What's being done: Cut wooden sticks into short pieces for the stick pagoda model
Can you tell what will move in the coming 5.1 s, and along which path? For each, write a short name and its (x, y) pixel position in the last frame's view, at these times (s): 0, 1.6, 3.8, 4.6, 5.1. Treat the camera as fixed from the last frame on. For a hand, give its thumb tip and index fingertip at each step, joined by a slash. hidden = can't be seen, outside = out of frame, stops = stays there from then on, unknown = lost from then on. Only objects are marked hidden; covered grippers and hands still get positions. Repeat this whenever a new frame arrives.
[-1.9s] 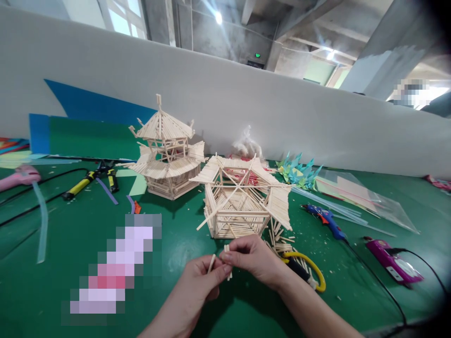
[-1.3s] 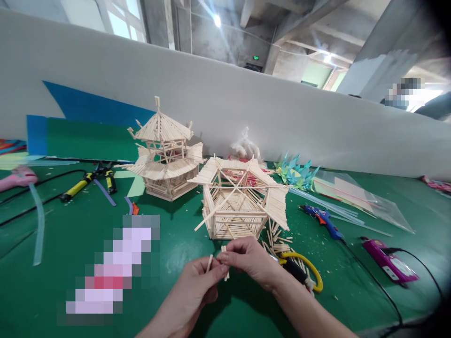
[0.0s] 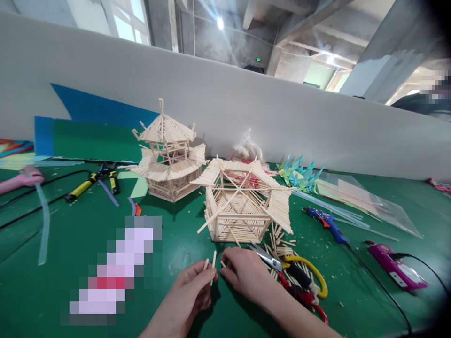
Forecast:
long wooden stick: hidden (246, 256) hidden (222, 286) (224, 286)
short wooden stick: (214, 266) (243, 274) (230, 280) (230, 254) (232, 254)
short wooden stick: (205, 269) (220, 278) hidden hidden hidden
left hand: (220, 265)/(214, 280) (234, 276)/(236, 285) unknown
right hand: (227, 271)/(222, 267) (240, 255)/(248, 271) (241, 286)/(232, 286) (228, 251)/(223, 252) (227, 254)/(222, 255)

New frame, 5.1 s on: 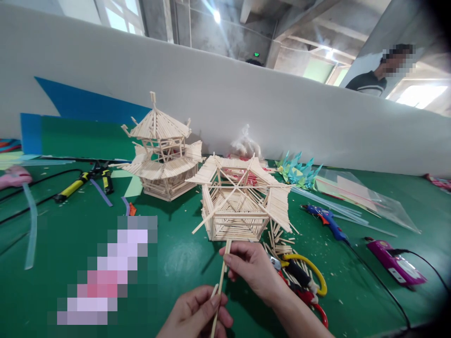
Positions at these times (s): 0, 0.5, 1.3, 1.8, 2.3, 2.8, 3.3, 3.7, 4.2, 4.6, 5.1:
long wooden stick: (220, 289) (220, 292) (217, 297) (216, 298) (212, 300) (211, 311) (210, 305) (201, 304) (201, 308) stops
short wooden stick: (228, 255) (226, 260) (222, 260) (220, 258) (224, 252) (227, 253) (233, 256) (224, 264) (221, 269) (222, 273) (223, 272)
short wooden stick: hidden (211, 287) hidden hidden hidden hidden (228, 277) (216, 268) (216, 270) (218, 275) (218, 274)
right hand: (223, 256)/(219, 257) (219, 260)/(223, 276) (218, 264)/(218, 277) (216, 265)/(213, 276) (219, 254)/(217, 247) (223, 254)/(227, 259) (227, 255)/(233, 263) (222, 266)/(215, 274) (217, 263)/(208, 271) (215, 269)/(208, 274) (218, 269)/(209, 270)

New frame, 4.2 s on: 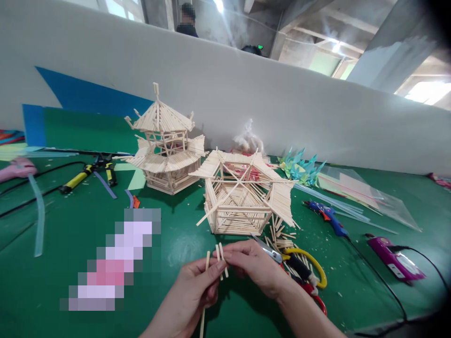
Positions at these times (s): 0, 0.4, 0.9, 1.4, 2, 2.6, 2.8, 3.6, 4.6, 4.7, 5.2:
long wooden stick: (205, 296) (204, 296) (205, 297) (204, 297) (203, 291) (204, 293) (204, 293) (203, 279) (207, 296) (209, 295) (212, 295)
short wooden stick: (224, 260) (225, 263) (226, 263) (224, 259) (222, 257) (222, 258) (222, 258) (219, 254) (227, 269) (230, 270) (232, 273)
short wooden stick: (219, 261) (221, 265) (222, 265) (221, 260) (220, 257) (219, 259) (219, 259) (217, 254) (224, 268) (227, 269) (230, 271)
left hand: (226, 259)/(223, 277) (228, 265)/(224, 285) (228, 261)/(233, 283) (225, 261)/(232, 275) (222, 256)/(225, 278) (225, 259)/(230, 274) (225, 260)/(228, 275) (223, 262)/(219, 282) (232, 265)/(234, 285) (234, 267)/(237, 283) (236, 268)/(238, 280)
right hand: (220, 254)/(212, 262) (218, 259)/(212, 265) (221, 259)/(212, 261) (220, 252)/(215, 255) (218, 254)/(214, 255) (219, 255)/(213, 254) (219, 256)/(213, 253) (213, 256)/(211, 257) (223, 256)/(223, 273) (239, 255)/(234, 262) (303, 266)/(296, 262)

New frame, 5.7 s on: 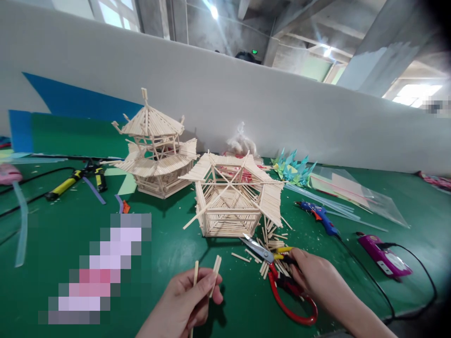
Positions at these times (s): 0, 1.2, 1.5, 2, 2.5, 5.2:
red and yellow scissors: (280, 267) (264, 294) (257, 304) (255, 304) (254, 302) hidden
long wooden stick: (194, 300) (173, 304) (177, 303) (180, 301) (180, 298) (208, 282)
short wooden stick: (215, 276) (208, 289) (214, 286) (215, 280) (215, 279) (226, 272)
short wooden stick: (213, 274) (206, 287) (211, 285) (213, 279) (213, 277) (225, 270)
left hand: (219, 272)/(222, 283) (213, 287)/(208, 306) (218, 285)/(213, 302) (220, 279)/(214, 295) (220, 277)/(216, 295) (235, 263)/(232, 285)
right hand: (294, 264)/(290, 267) (260, 321)/(256, 302) (249, 328)/(247, 311) (254, 311)/(245, 310) (250, 307)/(246, 308) unknown

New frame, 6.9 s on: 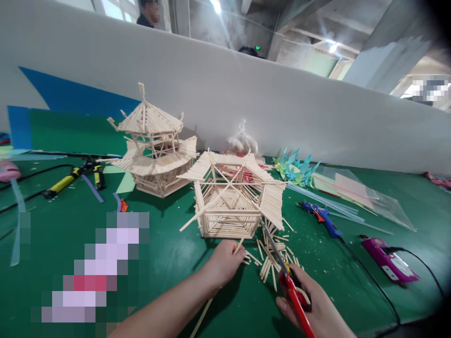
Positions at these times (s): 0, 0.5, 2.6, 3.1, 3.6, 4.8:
red and yellow scissors: (288, 277) (294, 269) (315, 264) stops
long wooden stick: (216, 289) (201, 288) (203, 276) (202, 278) (205, 283) (212, 279)
left hand: (250, 248)/(250, 254) (222, 247)/(227, 254) unknown
right hand: (276, 298)/(275, 279) (312, 285)/(302, 259) (209, 254)/(209, 261) (207, 257)/(209, 262) (209, 253)/(213, 260) (220, 235)/(225, 247)

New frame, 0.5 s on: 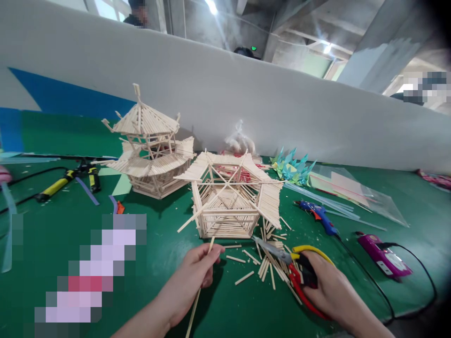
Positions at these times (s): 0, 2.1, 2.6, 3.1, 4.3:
red and yellow scissors: (292, 268) (312, 261) stops
long wooden stick: (199, 289) (201, 277) (201, 279) (204, 284) (210, 280)
right hand: (310, 282)/(300, 258) (207, 255)/(207, 261) (205, 257)/(207, 263) (207, 253)/(211, 261) (218, 236)/(223, 247)

